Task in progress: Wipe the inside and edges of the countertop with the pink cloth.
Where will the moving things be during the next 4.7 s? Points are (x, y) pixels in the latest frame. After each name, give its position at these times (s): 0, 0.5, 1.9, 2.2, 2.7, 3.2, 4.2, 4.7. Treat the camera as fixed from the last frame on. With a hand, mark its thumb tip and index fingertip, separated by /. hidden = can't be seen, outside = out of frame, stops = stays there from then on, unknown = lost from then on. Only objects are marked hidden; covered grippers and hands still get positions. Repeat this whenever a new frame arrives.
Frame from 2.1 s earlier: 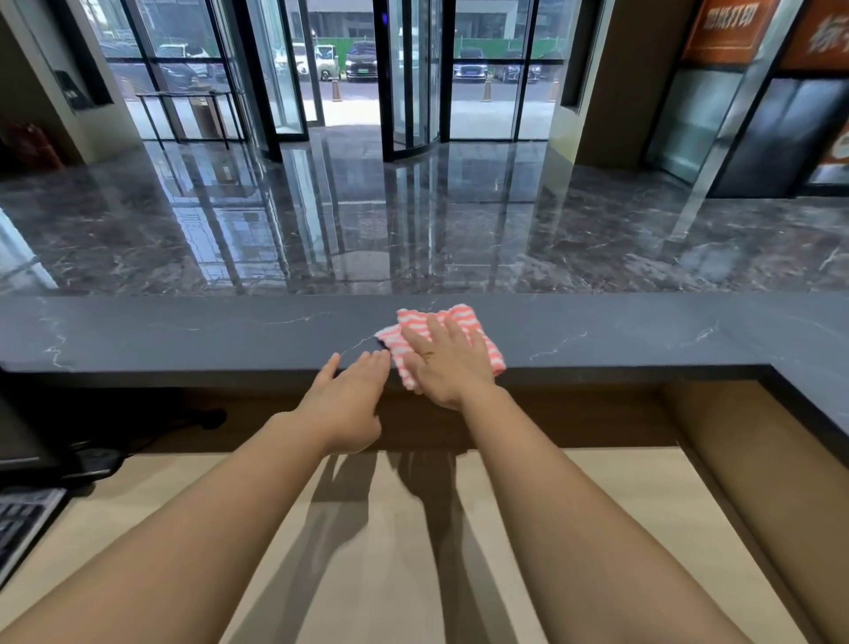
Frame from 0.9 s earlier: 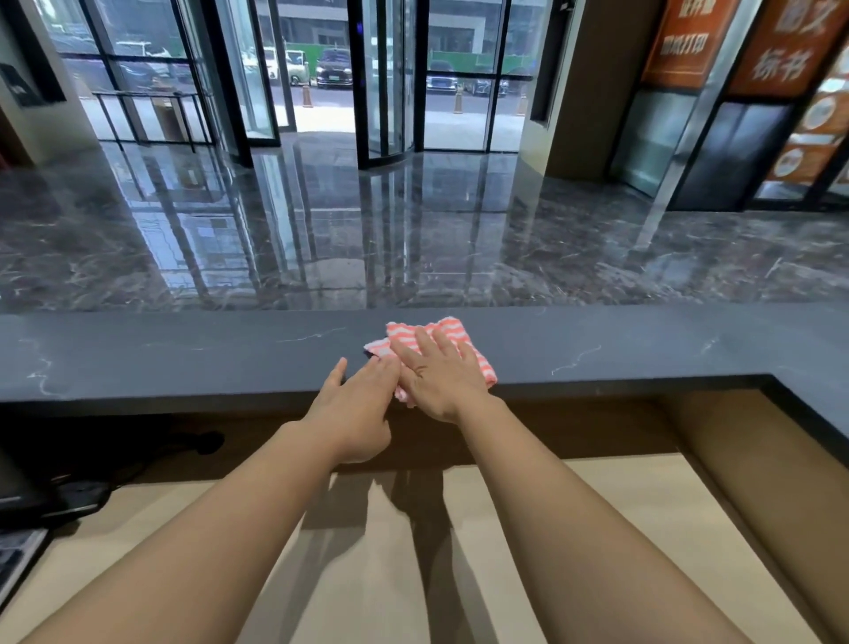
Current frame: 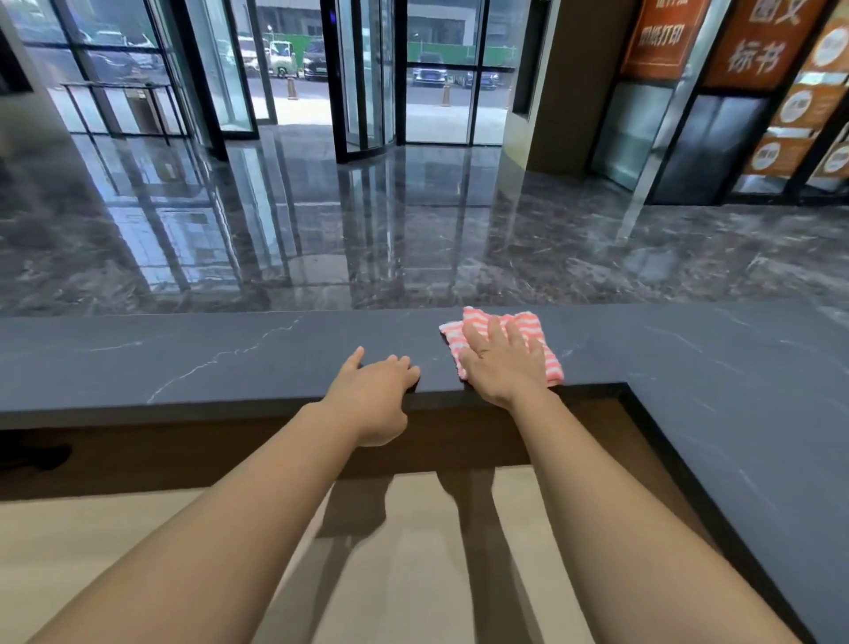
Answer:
pink and white striped cloth: (504, 344) (497, 322) (508, 367) (508, 375) (369, 385) (196, 392) outside (19, 392)
left hand: (390, 398)/(422, 359) (384, 403)/(421, 359) (426, 437)/(452, 396) (408, 447)/(436, 400) (346, 463)/(361, 408) (171, 477)/(193, 412) outside outside/(7, 428)
right hand: (467, 343)/(468, 318) (470, 328)/(462, 299) (501, 382)/(493, 330) (494, 392)/(485, 344) (363, 400)/(367, 359) (184, 406)/(197, 375) outside (28, 420)/(4, 371)

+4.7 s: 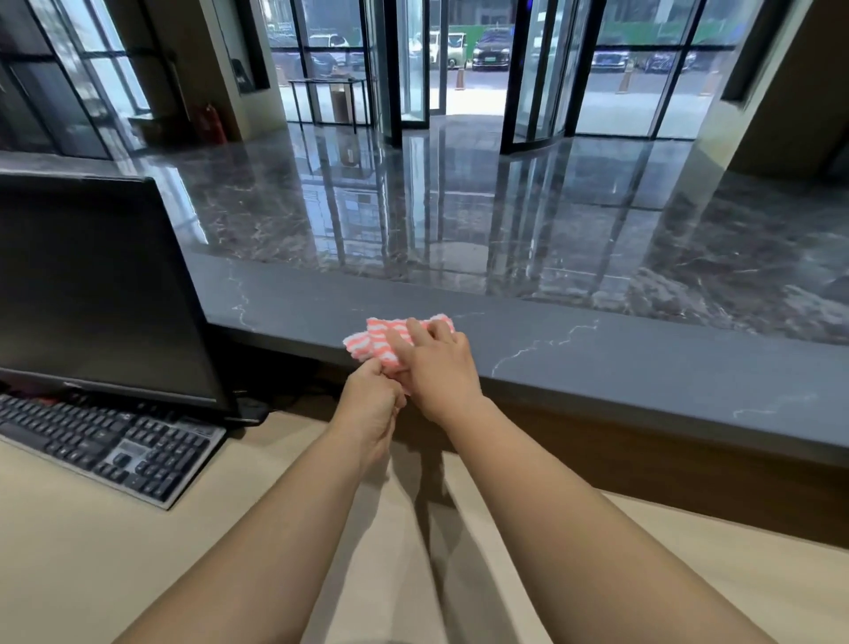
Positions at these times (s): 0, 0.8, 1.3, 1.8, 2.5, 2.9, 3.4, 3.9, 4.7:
pink and white striped cloth: (398, 343) (792, 412) outside outside outside outside outside outside outside
left hand: (397, 408)/(413, 375) (834, 490)/(848, 453) outside outside outside outside outside outside outside
right hand: (403, 368)/(388, 323) (800, 445)/(776, 383) outside outside/(843, 381) outside outside outside outside outside

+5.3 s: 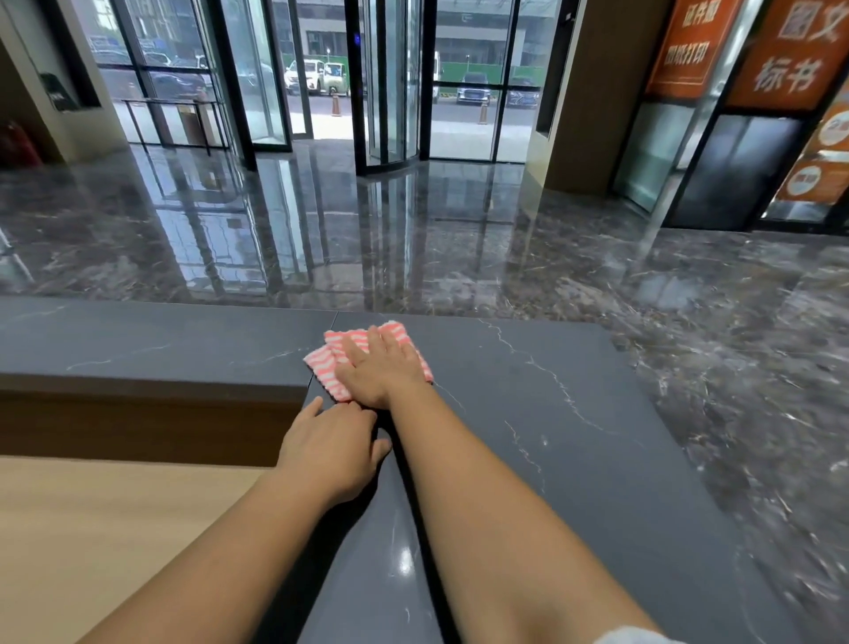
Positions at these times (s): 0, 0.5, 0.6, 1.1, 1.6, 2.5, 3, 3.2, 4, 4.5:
pink and white striped cloth: (367, 359) (600, 368) (593, 370) (423, 403) (623, 430) (667, 494) (471, 538) (554, 542) (451, 603) outside
left hand: (390, 430)/(380, 420) (391, 435)/(379, 418) (397, 441)/(385, 418) (407, 523)/(388, 457) (429, 540)/(416, 482) (420, 597)/(414, 552) outside/(413, 590) outside/(408, 602) outside outside
right hand: (344, 364)/(348, 334) (574, 366)/(587, 341) (562, 366)/(575, 339) (389, 409)/(404, 370) (585, 419)/(601, 387) (622, 488)/(638, 441) (415, 548)/(441, 478) (508, 544)/(525, 476) outside/(414, 544) outside/(694, 567)

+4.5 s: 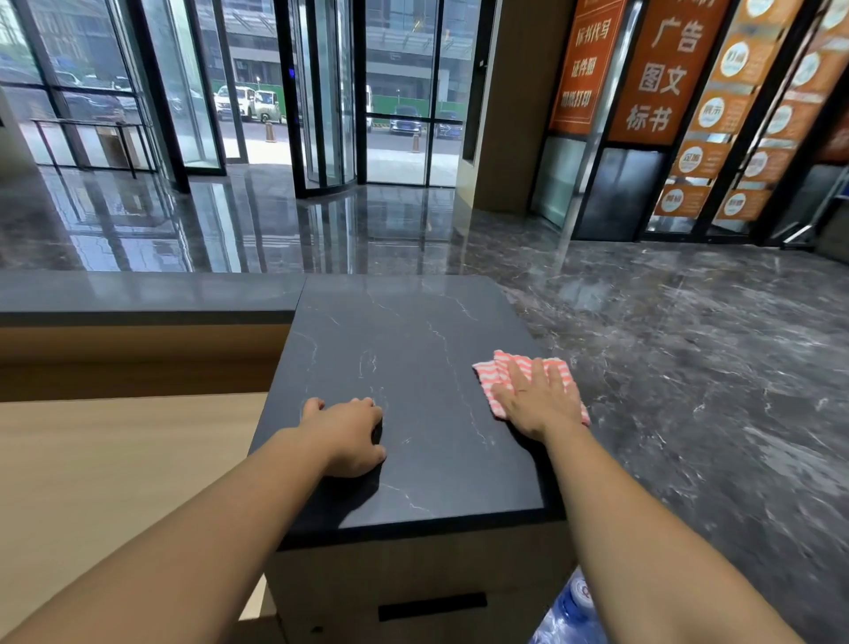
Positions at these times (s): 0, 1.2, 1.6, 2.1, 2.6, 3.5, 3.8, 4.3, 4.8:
pink and white striped cloth: (532, 386) (537, 408) (444, 440) (578, 444) (458, 475) (493, 370) (457, 333) (333, 309) (388, 313)
left hand: (386, 442)/(381, 413) (397, 456)/(390, 419) (391, 477)/(386, 478) (390, 478)/(389, 459) (391, 477)/(391, 483) (375, 383)/(375, 365) (338, 342)/(338, 313) (281, 311)/(288, 324) (289, 344)/(303, 333)
right hand: (499, 385)/(512, 357) (502, 406)/(515, 376) (407, 445)/(423, 402) (542, 442)/(555, 407) (412, 481)/(426, 429) (463, 367)/(477, 342) (430, 329)/(445, 311) (306, 307)/(322, 288) (365, 312)/(376, 294)

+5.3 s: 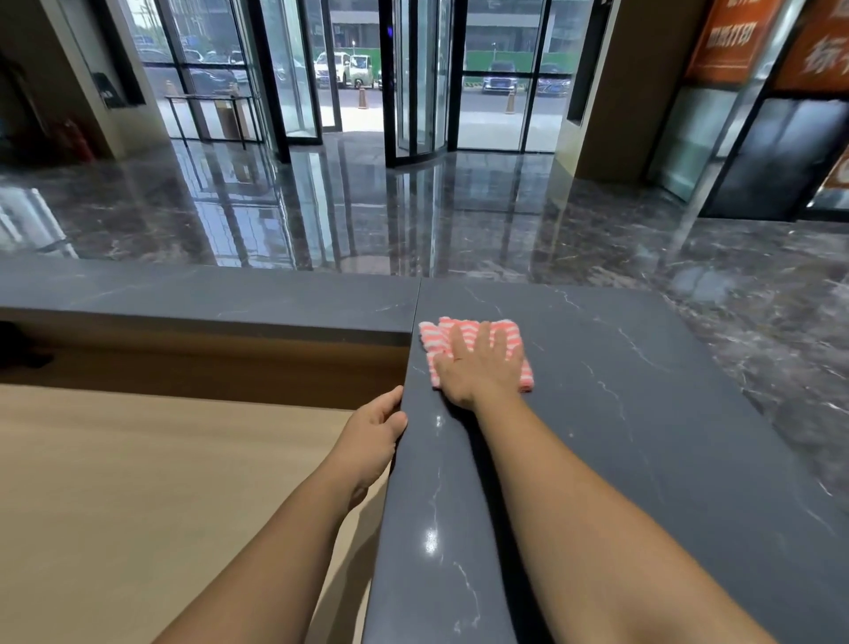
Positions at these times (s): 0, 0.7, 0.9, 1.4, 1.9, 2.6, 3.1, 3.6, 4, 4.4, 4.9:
pink and white striped cloth: (475, 353) (558, 376) (568, 382) (416, 411) (590, 415) (413, 449) (604, 455) (423, 494) (480, 505) (656, 500) (403, 556)
left hand: (409, 418)/(432, 397) (401, 421)/(395, 392) (399, 431)/(390, 406) (365, 417)/(393, 410) (364, 436)/(385, 452) (346, 451)/(388, 465) (362, 456)/(377, 473) (334, 511)/(374, 554) (328, 523)/(362, 543) (344, 524)/(386, 575) (321, 580)/(381, 604)
right hand: (443, 349)/(459, 321) (525, 376)/(536, 345) (530, 377)/(546, 347) (371, 422)/(382, 381) (550, 417)/(561, 378) (356, 467)/(371, 418) (553, 451)/(574, 408) (360, 501)/(396, 439) (432, 512)/(448, 449) (600, 495)/(621, 446) (328, 573)/(359, 497)

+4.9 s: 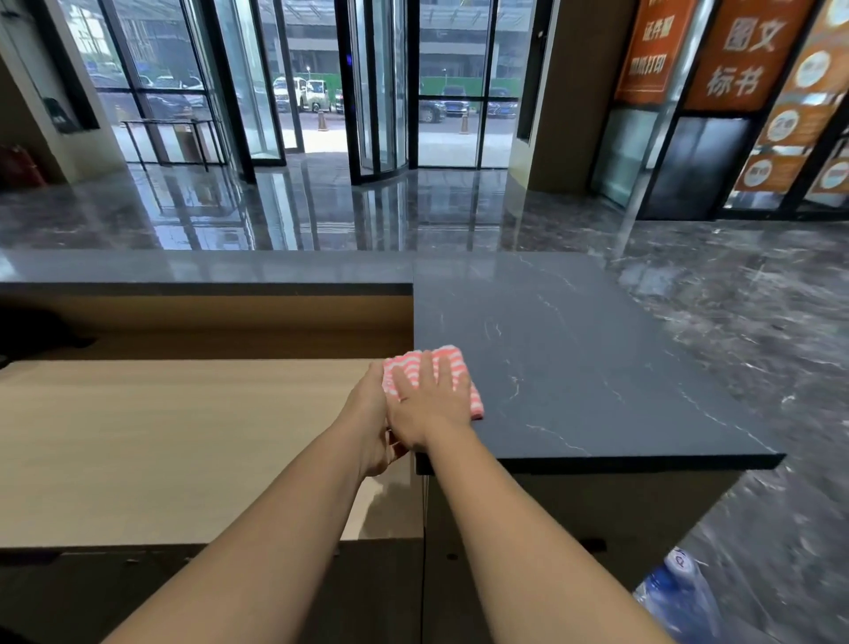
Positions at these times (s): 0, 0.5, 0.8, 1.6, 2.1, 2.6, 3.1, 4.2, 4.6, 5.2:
pink and white striped cloth: (431, 382) (526, 385) (576, 384) (539, 427) (533, 429) (442, 430) (430, 395) (427, 296) (427, 323) (429, 404)
left hand: (395, 366)/(424, 391) (393, 363)/(423, 406) (395, 365)/(424, 407) (416, 372)/(450, 399) (404, 380)/(437, 416) (373, 377)/(415, 413) (375, 374)/(410, 385) (391, 272)/(417, 288) (384, 294)/(410, 319) (371, 367)/(415, 391)
right hand: (389, 389)/(399, 356) (495, 387)/(501, 356) (539, 380)/(553, 354) (503, 438)/(505, 394) (495, 424)/(511, 385) (399, 461)/(395, 410) (395, 420)/(404, 376) (406, 305)/(405, 285) (404, 336)/(403, 309) (399, 427)/(398, 382)

